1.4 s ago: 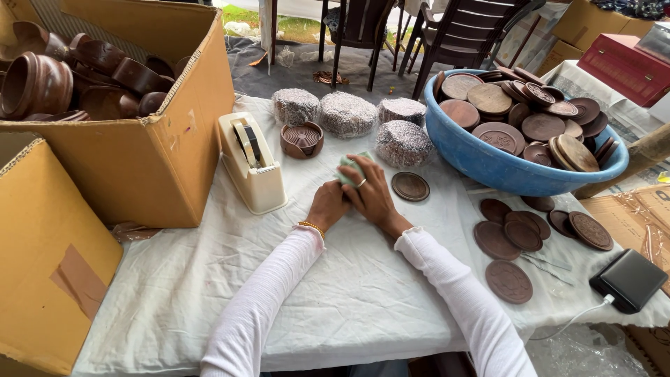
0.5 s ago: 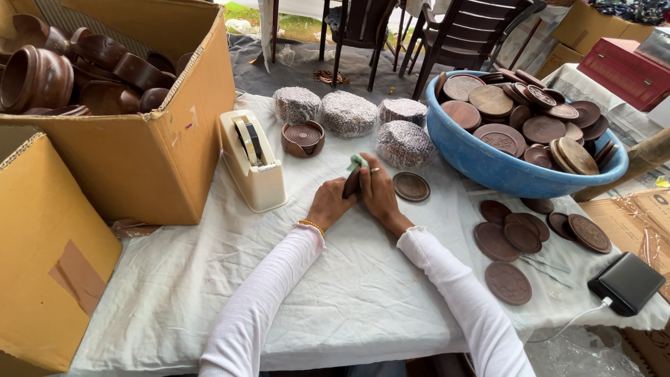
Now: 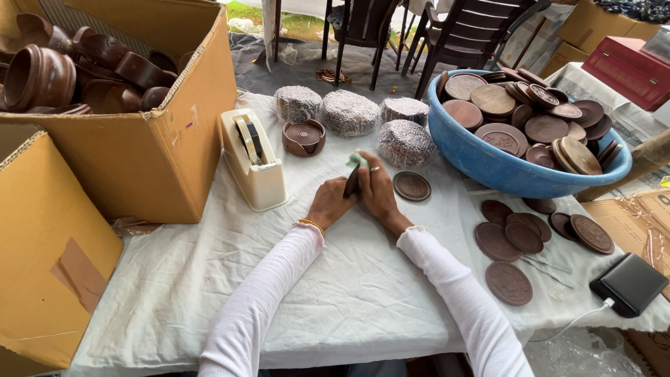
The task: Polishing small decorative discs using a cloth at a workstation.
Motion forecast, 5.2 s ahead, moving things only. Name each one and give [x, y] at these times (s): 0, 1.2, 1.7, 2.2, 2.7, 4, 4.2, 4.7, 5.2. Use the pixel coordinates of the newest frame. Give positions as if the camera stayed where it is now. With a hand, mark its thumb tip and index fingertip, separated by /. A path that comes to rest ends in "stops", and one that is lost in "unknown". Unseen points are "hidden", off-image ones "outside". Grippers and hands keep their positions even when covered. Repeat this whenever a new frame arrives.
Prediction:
round dark brown wooden coaster: [352, 182] hidden hidden [353, 185] hidden hidden [338, 184] [331, 182] [348, 180]
small green cloth: [358, 161] [354, 166] [347, 173] [358, 165] [354, 171] [335, 172] [340, 164] [337, 161] [357, 172]
left hand: [356, 194]/[349, 191] [351, 193]/[347, 191] [351, 196]/[348, 185] [358, 197]/[355, 186] [351, 194]/[348, 189] [347, 192]/[342, 179] [344, 187]/[340, 182] [342, 187]/[338, 180] [353, 192]/[357, 167]
right hand: [363, 166]/[359, 151] [344, 183]/[341, 165] [338, 192]/[332, 173] [368, 167]/[365, 159] [344, 185]/[344, 162] [328, 189]/[329, 168] [343, 168]/[341, 156] [335, 171]/[341, 156] [371, 155]/[361, 174]

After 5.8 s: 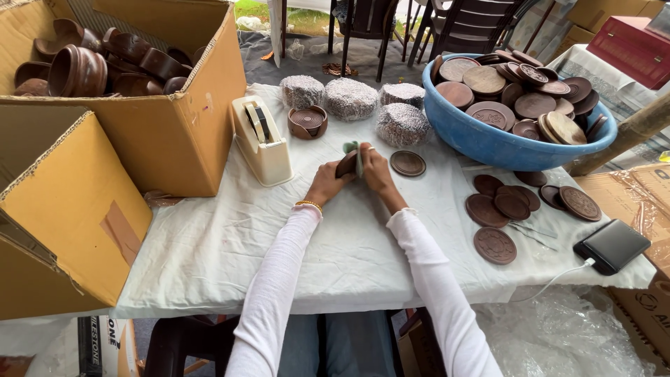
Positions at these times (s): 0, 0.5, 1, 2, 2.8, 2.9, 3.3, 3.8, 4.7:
small green cloth: [355, 154] [331, 158] [349, 150] [336, 155] [336, 153] [347, 152] [331, 156] [359, 160] [350, 151]
right hand: [365, 143]/[359, 154] [332, 163]/[328, 153] [347, 151]/[350, 141] [335, 156]/[333, 150] [339, 153]/[336, 143] [353, 144]/[350, 143] [334, 159]/[331, 146] [367, 145]/[363, 162] [353, 147]/[354, 139]

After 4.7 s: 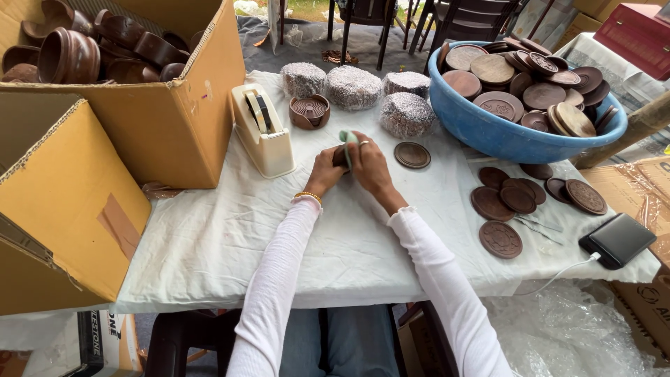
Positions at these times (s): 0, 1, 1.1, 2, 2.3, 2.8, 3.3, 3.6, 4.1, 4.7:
round dark brown wooden coaster: [341, 156] [339, 158] [341, 153] [333, 150] [334, 142] [340, 152] [339, 153] [329, 141] [330, 146] [336, 152]
small green cloth: [349, 143] [339, 144] [351, 145] [343, 145] [337, 142] [348, 143] [347, 141] [332, 140] [340, 147] [345, 145]
left hand: [351, 165]/[349, 151] [348, 166]/[344, 156] [349, 161]/[345, 145] [311, 128]/[338, 136] [309, 130]/[340, 135] [320, 133]/[342, 137] [322, 134]/[344, 140] [304, 132]/[328, 134] [310, 132]/[336, 134] [311, 134]/[339, 137]
right hand: [352, 140]/[353, 132] [344, 141]/[340, 132] [355, 140]/[354, 133] [352, 149]/[339, 127] [334, 157]/[322, 139] [354, 146]/[344, 123] [351, 148]/[339, 127] [322, 172]/[317, 141] [341, 156]/[332, 132] [349, 150]/[340, 128]

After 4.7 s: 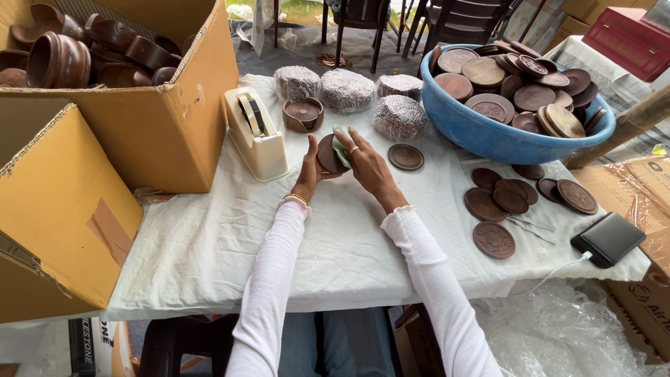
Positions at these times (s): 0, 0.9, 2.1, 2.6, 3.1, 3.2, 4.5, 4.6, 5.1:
small green cloth: [342, 147] [328, 152] [339, 149] [347, 145] [346, 143] [343, 149] [344, 151] [337, 154] [339, 155]
left hand: [308, 136]/[336, 139] [300, 136]/[313, 138] [307, 136]/[336, 135] [309, 136]/[339, 136] [311, 138]/[337, 136] stops
right hand: [346, 152]/[336, 130] [334, 170]/[310, 144] [335, 156]/[332, 131] [346, 146]/[342, 122] [342, 149]/[332, 126] [340, 154]/[334, 131] [342, 150]/[337, 128] [334, 159]/[326, 136] [338, 156]/[334, 134]

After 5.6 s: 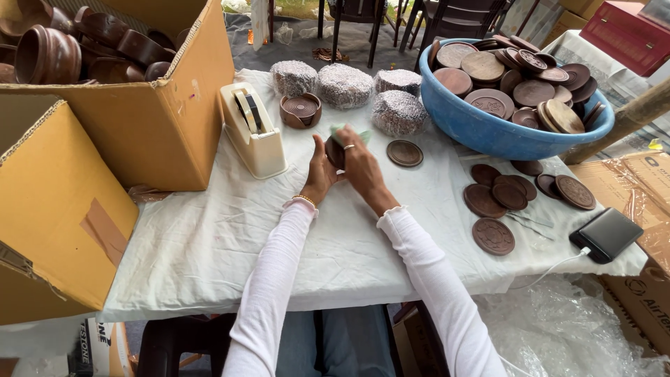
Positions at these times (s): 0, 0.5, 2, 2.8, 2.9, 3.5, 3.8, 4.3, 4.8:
small green cloth: [347, 137] [344, 137] [335, 144] [349, 138] [352, 138] [365, 141] [344, 147] [330, 148] [344, 143]
left hand: [312, 136]/[344, 134] [307, 136]/[337, 140] [302, 134]/[326, 134] [306, 135]/[333, 136] [305, 135]/[333, 136] [308, 137]/[337, 139] [302, 134]/[338, 139] [295, 131]/[329, 134] [299, 131]/[331, 137]
right hand: [344, 149]/[343, 128] [343, 154]/[327, 131] [319, 170]/[312, 138] [332, 160]/[323, 134] [335, 159]/[327, 129] [343, 153]/[337, 129] [328, 167]/[314, 145] [324, 176]/[319, 156] [339, 160]/[330, 134]

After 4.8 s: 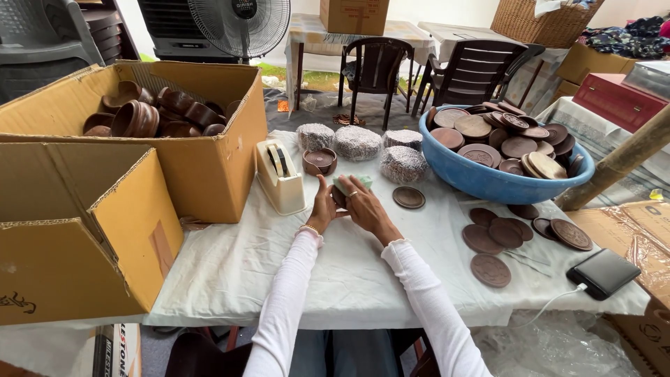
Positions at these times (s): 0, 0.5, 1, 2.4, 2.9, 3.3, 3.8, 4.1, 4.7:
left hand: [318, 175]/[345, 182] [318, 177]/[345, 181] [310, 175]/[337, 177] [314, 178]/[345, 184] [317, 181]/[342, 189] [313, 178]/[341, 183] [308, 181]/[338, 182] [313, 181]/[342, 190] [306, 189]/[336, 192]
right hand: [350, 199]/[342, 177] [345, 206]/[340, 182] [339, 205]/[329, 185] [337, 211]/[333, 178] [338, 214]/[331, 183] [336, 213]/[324, 188] [334, 211]/[330, 184] [332, 213]/[329, 185] [331, 216]/[326, 190]

